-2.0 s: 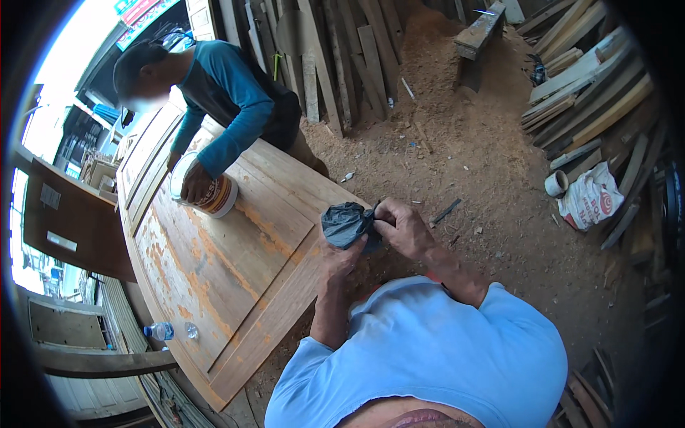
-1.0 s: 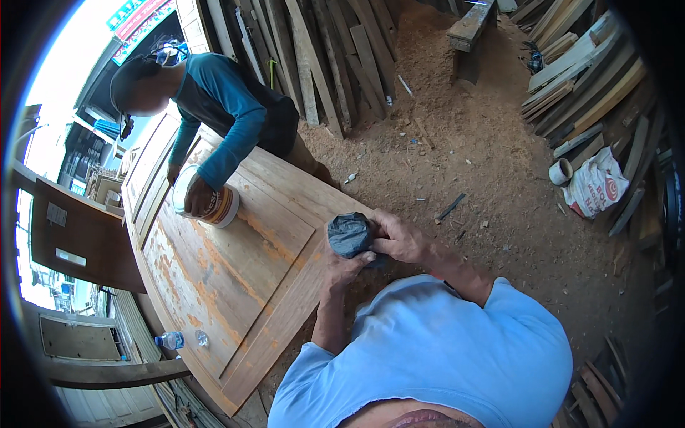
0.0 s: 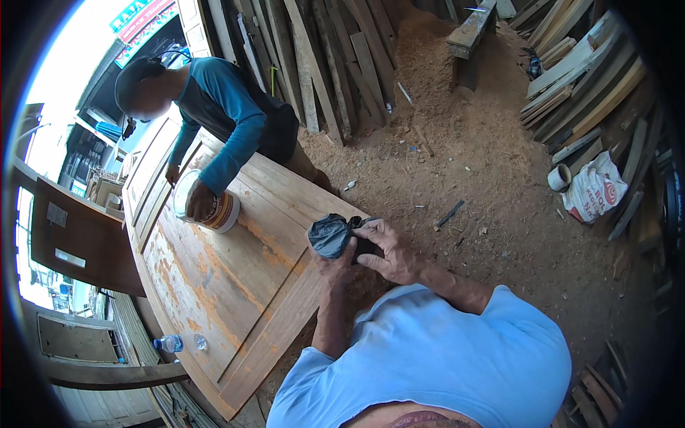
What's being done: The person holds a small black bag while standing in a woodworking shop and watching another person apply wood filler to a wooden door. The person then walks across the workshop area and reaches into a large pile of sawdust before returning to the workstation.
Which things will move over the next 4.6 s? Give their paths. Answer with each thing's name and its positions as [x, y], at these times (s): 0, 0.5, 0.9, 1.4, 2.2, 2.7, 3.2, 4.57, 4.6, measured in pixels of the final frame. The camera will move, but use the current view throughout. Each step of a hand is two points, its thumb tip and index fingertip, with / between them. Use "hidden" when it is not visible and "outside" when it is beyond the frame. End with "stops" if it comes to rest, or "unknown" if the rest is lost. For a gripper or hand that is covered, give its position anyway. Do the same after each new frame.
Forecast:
small black plastic bag: [334, 236] [343, 240] [355, 240] [356, 243] [354, 239] [369, 234] [374, 220] [460, 186] [464, 189]
left hand: [356, 239]/[328, 224] [368, 249]/[341, 228] [378, 256]/[352, 225] [377, 251]/[353, 229] [378, 251]/[349, 221] [390, 255]/[352, 212] [392, 241]/[360, 217] [467, 220]/[458, 183] [470, 222]/[463, 184]
right hand: [361, 251]/[360, 230] [370, 253]/[366, 240] [377, 253]/[371, 238] [380, 246]/[380, 234] [376, 242]/[381, 239] [371, 259]/[374, 224] [375, 241]/[386, 215] [465, 214]/[476, 207] [466, 215]/[477, 209]

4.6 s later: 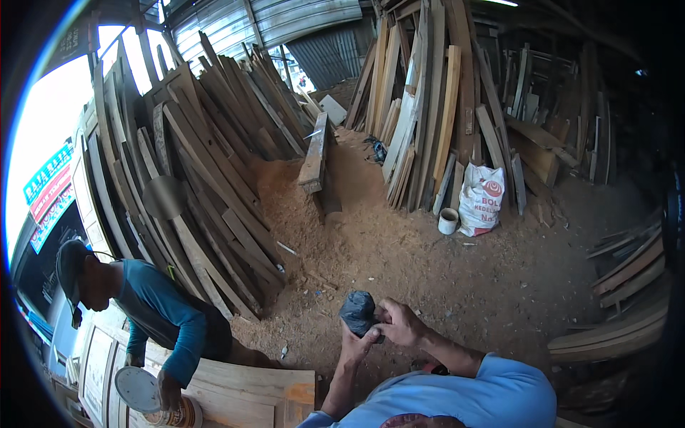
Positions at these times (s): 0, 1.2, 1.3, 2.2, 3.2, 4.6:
small black plastic bag: [359, 311] [313, 355] [314, 353] [314, 360] [346, 334] [372, 251]
left hand: [378, 330]/[357, 307] [338, 367]/[316, 354] [341, 363]/[317, 351] [337, 374]/[320, 355] [369, 345]/[340, 333] [370, 256]/[371, 253]
right hand: [373, 327]/[378, 317] [331, 368]/[328, 356] [331, 366]/[331, 355] [331, 367]/[321, 333] [343, 344]/[345, 320] [374, 250]/[368, 244]

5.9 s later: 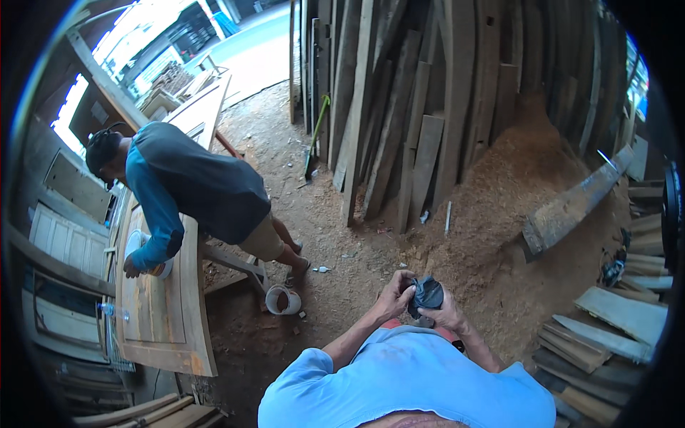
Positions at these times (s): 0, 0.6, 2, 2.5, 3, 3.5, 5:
small black plastic bag: [426, 294] [364, 282] [282, 250] [273, 238] [271, 248] [271, 253] [266, 246]
left hand: [414, 286]/[417, 281] [353, 278]/[356, 275] [284, 266]/[278, 239] [283, 256]/[272, 226] [281, 264]/[279, 240] [274, 267]/[283, 246] [256, 257]/[272, 237]
right hand: [419, 312]/[425, 287] [361, 298]/[362, 267] [297, 263]/[299, 258] [279, 259]/[282, 243] [285, 266]/[286, 252] [286, 279]/[290, 268] [301, 252]/[305, 250]

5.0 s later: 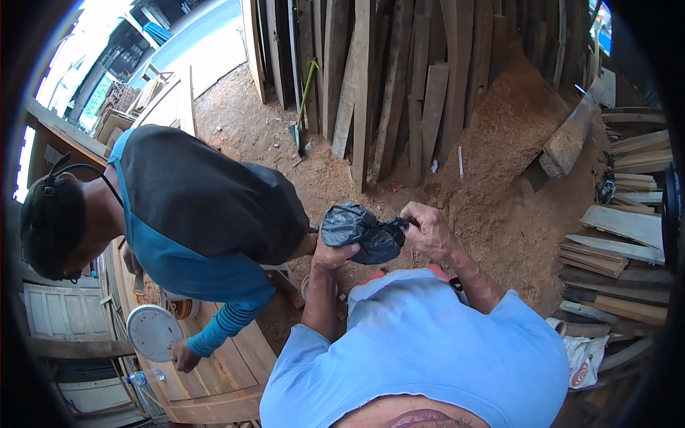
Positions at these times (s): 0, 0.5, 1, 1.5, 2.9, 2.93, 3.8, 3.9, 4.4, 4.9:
small black plastic bag: [359, 232] [370, 237] [376, 235] [378, 220] [386, 220] [385, 221] [371, 225] [372, 225] [383, 232] [391, 211]
left hand: [358, 250]/[362, 220] [377, 266]/[375, 222] [378, 258]/[375, 215] [379, 237]/[379, 204] [397, 244]/[388, 208] [396, 245]/[387, 209] [386, 240]/[373, 214] [386, 238]/[373, 214] [397, 255]/[388, 220] [411, 223]/[392, 200]
right hand: [405, 227]/[407, 222] [390, 219]/[389, 217] [403, 216]/[402, 214] [399, 222]/[390, 210] [404, 236]/[403, 217] [402, 238]/[401, 220] [397, 241]/[395, 224] [397, 242]/[395, 226] [403, 253]/[398, 243] [412, 227]/[413, 214]

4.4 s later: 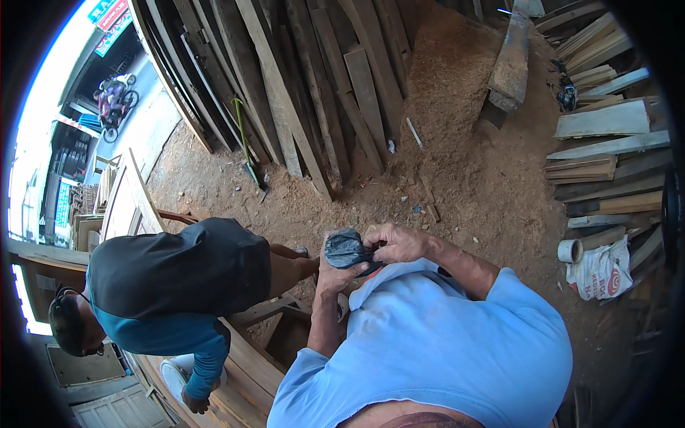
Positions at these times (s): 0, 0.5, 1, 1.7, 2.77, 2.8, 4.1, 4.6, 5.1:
small black plastic bag: [347, 249] [348, 225] [374, 186] [365, 151] [395, 147] [397, 146] [418, 182] [422, 152] [423, 148]
crumpled white plastic scrap: [391, 146] [391, 146] [391, 146] [391, 146] [391, 146] [391, 146] [431, 180] [465, 63] [476, 54]
left hand: [368, 267]/[348, 235] [372, 228]/[345, 213] [392, 197]/[370, 173] [381, 160]/[363, 150] [406, 149]/[390, 143] [409, 149]/[393, 142] [425, 182]/[415, 179] [429, 156]/[418, 149] [431, 151]/[420, 145]
right hand: [374, 262]/[366, 254] [374, 233]/[371, 219] [386, 202]/[381, 174] [388, 158]/[378, 135] [408, 151]/[409, 151] [407, 150]/[408, 149] [427, 169]/[427, 171] [451, 55]/[452, 50] [447, 106]/[449, 101]

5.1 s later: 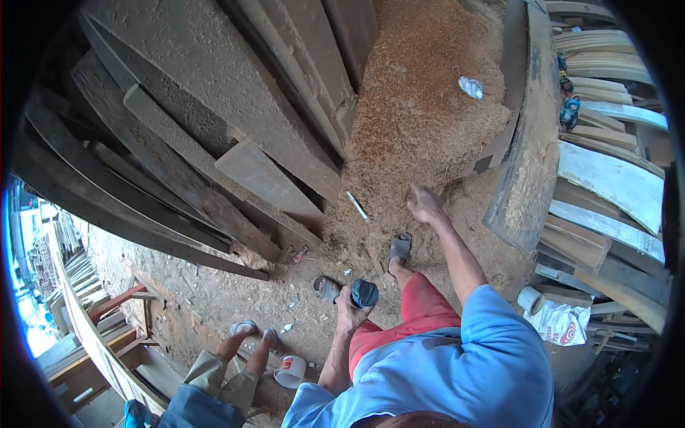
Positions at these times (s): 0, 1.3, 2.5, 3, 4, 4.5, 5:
small black plastic bag: [364, 293] [392, 280] [342, 345] [347, 347] [298, 359] [292, 360] [300, 364]
left hand: [374, 301]/[360, 286] [408, 289]/[390, 270] [358, 354]/[341, 333] [363, 357]/[344, 335] [317, 364]/[286, 350] [313, 364]/[281, 352] [320, 368]/[288, 356]
right hand: [410, 200]/[414, 182] [473, 90]/[474, 93] [433, 274]/[434, 275] [422, 281]/[430, 277] [387, 268]/[389, 266] [379, 284]/[381, 276] [376, 279]/[387, 278]

